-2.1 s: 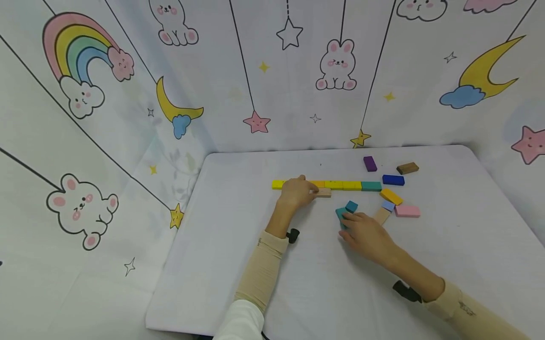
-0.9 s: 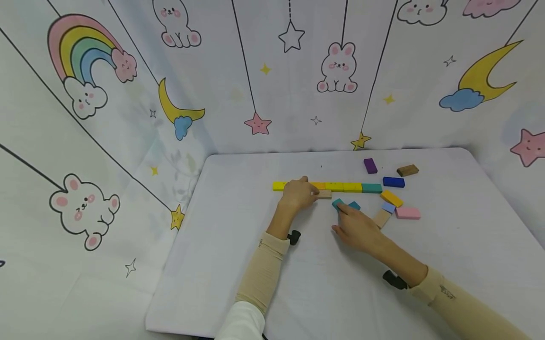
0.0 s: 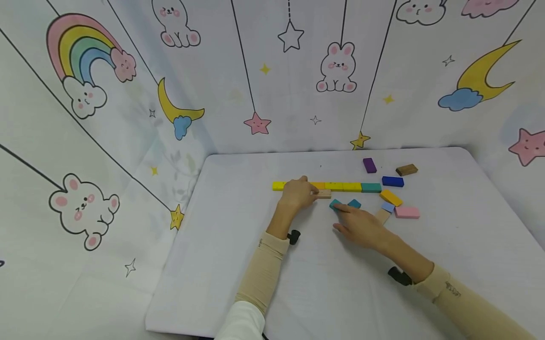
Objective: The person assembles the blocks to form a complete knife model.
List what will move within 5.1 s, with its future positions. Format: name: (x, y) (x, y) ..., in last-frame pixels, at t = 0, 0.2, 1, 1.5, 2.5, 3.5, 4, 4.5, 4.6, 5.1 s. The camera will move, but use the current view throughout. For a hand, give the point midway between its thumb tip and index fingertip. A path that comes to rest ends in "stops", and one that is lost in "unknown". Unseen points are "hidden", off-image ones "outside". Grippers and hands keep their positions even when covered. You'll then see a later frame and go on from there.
long teal block: (338, 206) (334, 208) (333, 208) (333, 204) (339, 201) (339, 194) stops
right hand: (337, 221) (338, 222) (338, 213) (339, 208) (345, 203) (346, 196) (346, 195) (351, 195) (355, 195) (370, 194)

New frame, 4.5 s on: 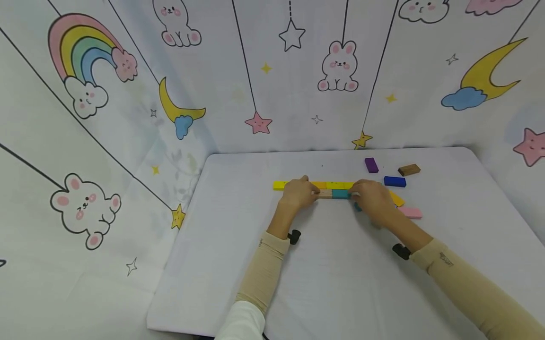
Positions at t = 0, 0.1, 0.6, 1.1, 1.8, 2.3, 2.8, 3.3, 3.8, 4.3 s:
orange-yellow block: (397, 199) (397, 199) (393, 197) (389, 195) (391, 196) (388, 198) (381, 200) (373, 198) (369, 197) (363, 195)
right hand: (353, 195) (356, 195) (372, 194) (388, 196) (398, 201) (396, 203) (389, 203) (379, 201) (376, 200) (373, 199)

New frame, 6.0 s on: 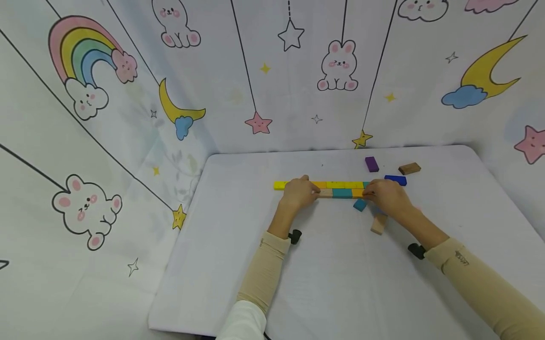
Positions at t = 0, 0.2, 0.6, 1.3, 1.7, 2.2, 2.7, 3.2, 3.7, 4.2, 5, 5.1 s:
small teal-blue square block: (360, 204) (360, 204) (360, 204) (359, 204) (362, 204) (367, 206) (374, 205) (377, 203) (378, 198) stops
right hand: (367, 196) (367, 196) (368, 196) (363, 208) (365, 209) (371, 208) (378, 208) (382, 204) (383, 200) stops

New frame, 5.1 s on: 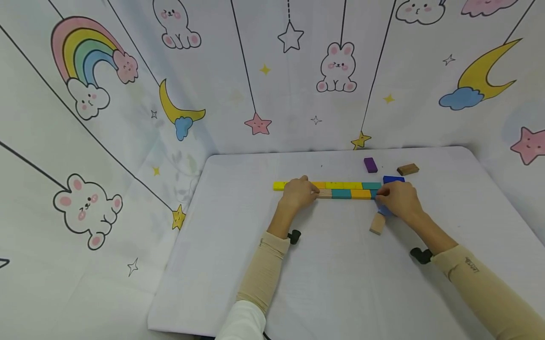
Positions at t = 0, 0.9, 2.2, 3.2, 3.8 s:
light natural wood block: (377, 224) (377, 224) (375, 225) (361, 221) (354, 217)
right hand: (380, 197) (385, 200) (380, 223) (369, 219) (362, 217)

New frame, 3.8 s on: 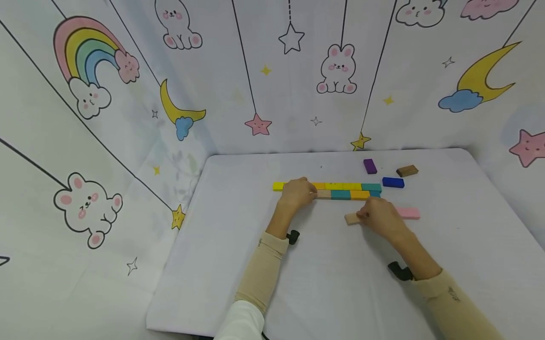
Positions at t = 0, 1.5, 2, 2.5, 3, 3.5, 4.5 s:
light natural wood block: (353, 218) (334, 210) (328, 208) (324, 204) stops
right hand: (362, 218) (339, 209) (335, 208) (331, 206) (328, 204) (327, 203) (335, 200)

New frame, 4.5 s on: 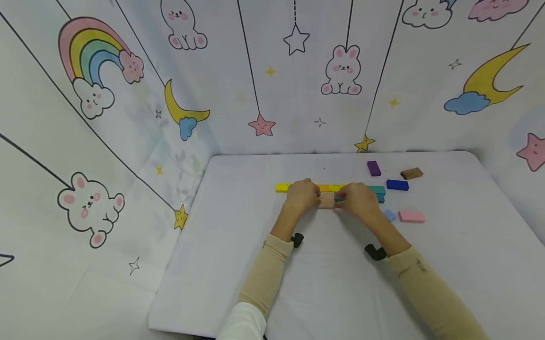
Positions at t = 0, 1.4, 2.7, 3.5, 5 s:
dark blue block: (398, 185) (397, 184) (398, 192) (398, 200) (394, 208)
right hand: (338, 203) (394, 189) (396, 201) (395, 210) (392, 217)

